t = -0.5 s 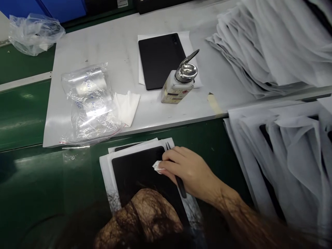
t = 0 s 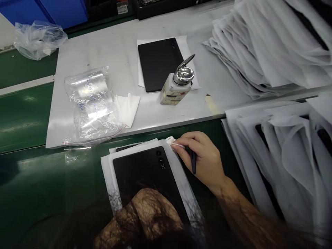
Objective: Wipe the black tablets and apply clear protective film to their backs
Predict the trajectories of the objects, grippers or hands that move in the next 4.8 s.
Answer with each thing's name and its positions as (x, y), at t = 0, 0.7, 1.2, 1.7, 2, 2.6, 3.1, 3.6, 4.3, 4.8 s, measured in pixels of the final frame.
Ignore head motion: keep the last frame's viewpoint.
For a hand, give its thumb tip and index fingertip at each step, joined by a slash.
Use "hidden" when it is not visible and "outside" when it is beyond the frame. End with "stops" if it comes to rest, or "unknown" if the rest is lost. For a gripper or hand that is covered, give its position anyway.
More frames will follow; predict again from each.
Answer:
small white wipe: (170, 141) (182, 67) (184, 72) stops
black tweezers: (192, 159) (206, 79) (274, 185) (238, 196) (200, 207) (227, 217) (217, 217) (207, 194) (206, 206) (189, 156)
clear plastic film sheet: hidden (165, 199) (162, 192) (161, 203) (154, 195) (160, 204) (161, 201) (163, 201) (161, 199) (164, 197)
right hand: (171, 141)/(167, 145) (185, 64)/(183, 72) (283, 163)/(207, 153) (198, 190)/(185, 183) (170, 191)/(173, 195) (189, 195)/(173, 190) (187, 199)/(168, 181) (167, 186)/(174, 190) (166, 194)/(175, 207) (165, 148)/(175, 151)

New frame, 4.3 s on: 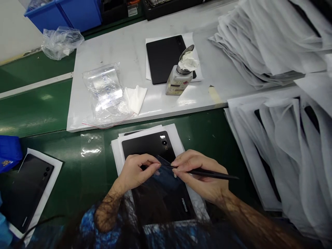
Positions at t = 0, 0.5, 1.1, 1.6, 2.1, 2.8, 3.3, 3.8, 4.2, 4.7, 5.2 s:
black tweezers: (203, 173) (192, 139) (191, 139) (191, 139) (205, 162) (204, 162) (205, 165) (209, 172) (195, 145) (192, 146) (192, 147)
right hand: (169, 167)/(176, 175) (170, 132)/(180, 137) (171, 133)/(178, 137) (170, 133)/(178, 137) (181, 162)/(186, 166) (178, 161)/(185, 166) (177, 161)/(184, 167) (176, 167)/(183, 173) (177, 140)/(185, 144) (173, 140)/(180, 145) (173, 140)/(178, 145)

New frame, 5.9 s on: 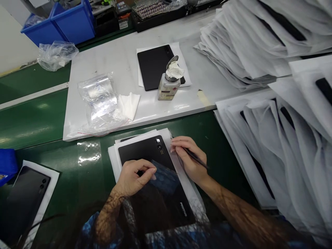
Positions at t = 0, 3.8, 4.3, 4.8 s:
black tweezers: (193, 156) hidden (184, 79) (174, 74)
clear plastic film sheet: (164, 178) hidden hidden (164, 171)

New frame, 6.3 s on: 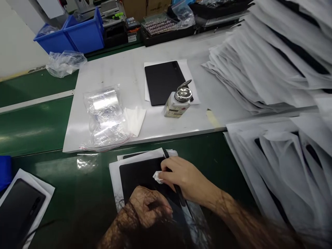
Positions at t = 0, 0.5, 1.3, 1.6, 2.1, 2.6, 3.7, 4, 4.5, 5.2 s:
small white wipe: (158, 177) (165, 149) (185, 93) stops
black tweezers: (177, 188) (186, 165) (253, 153) (212, 193) (203, 185) (207, 181) (188, 168) (191, 169) (204, 185) (205, 180)
clear plastic film sheet: (178, 220) (176, 220) (165, 196) (163, 198) (164, 199) (164, 199) (166, 202) (166, 202) (165, 202) (166, 212)
left hand: (178, 212)/(172, 221) (180, 218)/(168, 214) (160, 185)/(152, 186) (160, 185)/(153, 187) (158, 183)/(154, 189) (160, 187)/(155, 191) (160, 188)/(158, 196) (159, 188)/(157, 195) (159, 187)/(155, 193) (161, 193)/(159, 198)
right hand: (166, 167)/(163, 178) (170, 147)/(166, 151) (223, 132)/(198, 133) (178, 190)/(184, 192) (175, 186)/(182, 187) (179, 173)/(188, 177) (165, 158)/(176, 164) (172, 158)/(180, 163) (189, 189)/(192, 188) (185, 177)/(188, 179)

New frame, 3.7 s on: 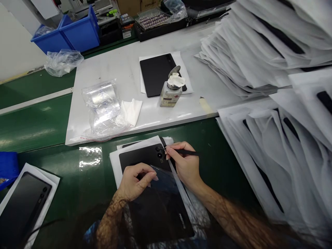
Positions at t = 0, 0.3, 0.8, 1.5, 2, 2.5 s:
black tweezers: (183, 152) (186, 152) (197, 164) (198, 160) (186, 157) (186, 157)
clear plastic film sheet: (164, 183) (164, 184) (162, 184) (164, 193) (161, 198) (161, 198)
right hand: (162, 145)/(172, 151) (168, 143)/(176, 150) (183, 167)/(187, 169) (179, 158)/(184, 161) (166, 150)/(172, 156) (166, 150)/(171, 155)

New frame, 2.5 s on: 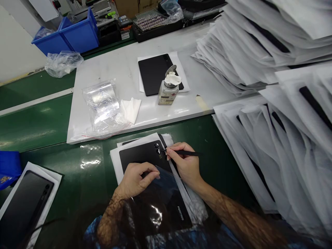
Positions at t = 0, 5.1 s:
black tweezers: (184, 153) (178, 83)
clear plastic film sheet: (161, 192) (168, 182)
left hand: (158, 171)/(159, 178) (170, 175)/(158, 174)
right hand: (165, 146)/(170, 152) (170, 77)/(168, 83)

